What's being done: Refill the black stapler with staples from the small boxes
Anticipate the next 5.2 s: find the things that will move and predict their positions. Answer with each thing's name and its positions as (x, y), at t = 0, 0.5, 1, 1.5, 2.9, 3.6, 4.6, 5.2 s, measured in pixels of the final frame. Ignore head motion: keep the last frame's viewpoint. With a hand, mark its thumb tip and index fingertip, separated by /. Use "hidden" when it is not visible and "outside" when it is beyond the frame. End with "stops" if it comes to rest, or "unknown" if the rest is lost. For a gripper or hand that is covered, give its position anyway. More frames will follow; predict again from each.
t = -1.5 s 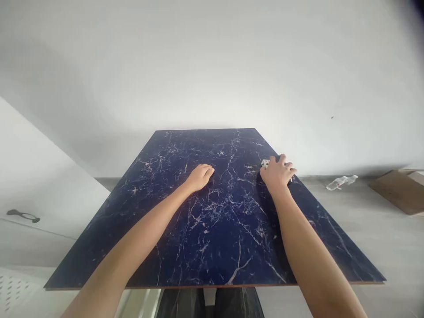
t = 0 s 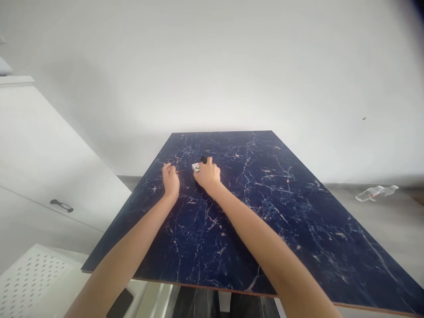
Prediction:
black stapler: (203, 162) (183, 175) (188, 174) (189, 174) (185, 168) (187, 168) (186, 168) (191, 167)
small white printed box: (196, 167) (178, 167) (183, 166) (176, 164) stops
red and white staple box: hidden hidden (177, 176) (175, 176) hidden (172, 167) hidden hidden
red and white staple box: hidden (176, 188) (176, 187) (184, 179) stops
left hand: (173, 167)/(172, 164) (178, 169)/(180, 169) (184, 181)/(186, 169) (184, 181)/(187, 169) (176, 173)/(176, 164) (175, 171)/(177, 161) (181, 171)/(181, 163) (183, 173)/(190, 171)
right hand: (195, 171)/(200, 167) (188, 161)/(186, 157) (187, 162)/(187, 165) (197, 164)/(191, 163) (202, 166)/(200, 162) (203, 164)/(199, 165) (203, 166)/(199, 166) (204, 162)/(200, 158)

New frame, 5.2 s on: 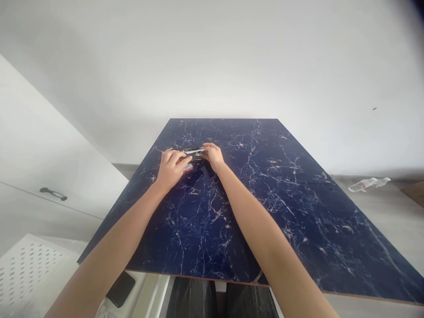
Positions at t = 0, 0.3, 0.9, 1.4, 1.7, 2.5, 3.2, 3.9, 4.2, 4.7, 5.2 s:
black stapler: (192, 155) (188, 157) (177, 151) (167, 148) (151, 148) (159, 146) (150, 151) (165, 150) (169, 151) stops
small white printed box: (176, 152) (176, 152) (176, 152) (176, 152) (176, 152) (176, 152) (176, 152) (176, 152) (181, 154) (169, 163) (172, 161)
left hand: (184, 161)/(191, 160) (182, 159)/(186, 153) (173, 157)/(172, 149) (167, 152)/(161, 148) (152, 150)/(146, 147) (154, 144)/(152, 140) (144, 148)/(141, 146) (160, 153)/(164, 149) (164, 156)/(168, 151) (163, 154)/(167, 152) (170, 158)/(168, 148)
right hand: (206, 150)/(202, 146) (203, 150)/(200, 148) (201, 154)/(198, 149) (193, 159)/(189, 156) (194, 160)/(189, 157) (204, 151)/(200, 144) (195, 156)/(195, 151) (196, 159)/(190, 154) (190, 157)/(187, 149) (189, 154)/(187, 149) (189, 168)/(181, 159)

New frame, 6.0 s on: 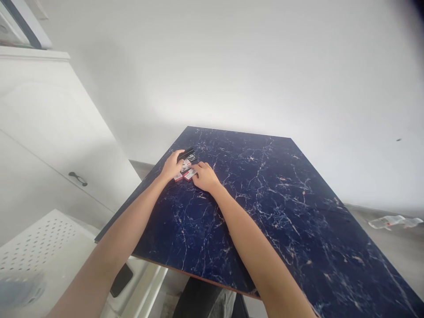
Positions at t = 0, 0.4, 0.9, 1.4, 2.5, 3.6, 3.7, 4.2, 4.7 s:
black stapler: (186, 155) (187, 155) (187, 156) (189, 157) (228, 189) (222, 181) (224, 182) (229, 187) (229, 187)
small white printed box: (186, 165) (187, 166) (186, 166) (188, 166) (222, 202) stops
red and white staple box: (178, 177) (178, 177) (178, 177) (178, 179) (212, 210) stops
red and white staple box: (189, 174) (190, 174) (189, 175) (190, 175) (225, 219) stops
strip of metal staples: hidden hidden hidden hidden (239, 211) (244, 196) (248, 186) (246, 189) (246, 192)
left hand: (182, 160)/(185, 151) (182, 160)/(185, 151) (182, 160)/(186, 152) (184, 161)/(185, 157) (220, 193)/(220, 188) (212, 180)/(215, 175) (213, 182)/(215, 177) (218, 186)/(221, 182) (218, 186)/(221, 182)
right hand: (196, 174)/(191, 167) (195, 174)/(191, 168) (195, 174)/(191, 168) (197, 174)/(193, 169) (247, 202)/(241, 186) (245, 198)/(248, 199) (251, 190)/(254, 191) (251, 193)/(251, 191) (252, 196)/(248, 192)

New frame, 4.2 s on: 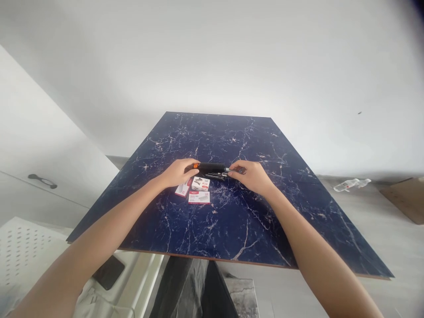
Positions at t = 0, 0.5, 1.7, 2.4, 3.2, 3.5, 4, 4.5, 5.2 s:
black stapler: (210, 170) (209, 170) (209, 169) (210, 168) (211, 166) (221, 166) (222, 169) stops
small white printed box: (201, 184) (201, 184) (201, 184) (201, 184) (201, 184) (208, 189) (204, 169) stops
red and white staple box: (182, 190) (182, 190) (182, 190) (182, 190) (182, 190) (182, 190) (182, 190) (193, 192) (209, 201)
left hand: (198, 170)/(202, 165) (198, 170)/(201, 165) (198, 170)/(201, 166) (200, 172)/(200, 168) (206, 173)/(205, 171) (212, 195)/(219, 182) (204, 173)/(204, 160) (184, 202)/(199, 185) (194, 208)/(214, 200)
right hand: (231, 172)/(231, 171) (232, 175)/(228, 173) (232, 175)/(234, 168) (226, 175)/(232, 179) (222, 174)/(222, 176) (221, 171)/(225, 164) (222, 177)/(222, 158) stops

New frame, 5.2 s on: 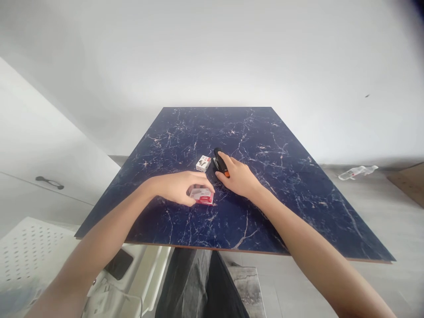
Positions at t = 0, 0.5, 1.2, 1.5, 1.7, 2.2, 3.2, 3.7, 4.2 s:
black stapler: (220, 163) (220, 163) (216, 164) (215, 163) (215, 164) (215, 164) (215, 164) (217, 166) (260, 145)
small white printed box: (203, 163) (203, 163) (205, 159) (205, 157) (205, 157) (205, 157) (205, 161) (206, 161) (251, 145)
red and white staple box: (201, 193) (205, 184) (206, 177) (205, 177) (205, 177) (205, 176) (206, 175) (206, 174) (256, 154)
red and white staple box: (204, 201) (209, 189) (206, 187) (206, 186) (205, 185) (205, 183) (206, 185) (206, 184) hidden
left hand: (193, 201)/(212, 193) (204, 193)/(216, 176) (207, 188)/(210, 172) (207, 188)/(211, 173) (205, 187)/(209, 173) (209, 184)/(208, 174) (201, 188)/(206, 155) (204, 188)/(208, 157) (253, 169)/(251, 144)
right hand: (219, 172)/(219, 152) (220, 172)/(218, 152) (216, 179)/(217, 154) (216, 180)/(217, 153) (216, 180)/(217, 153) (216, 179)/(217, 153) (216, 179)/(216, 153) (215, 179)/(214, 154) (260, 150)/(263, 136)

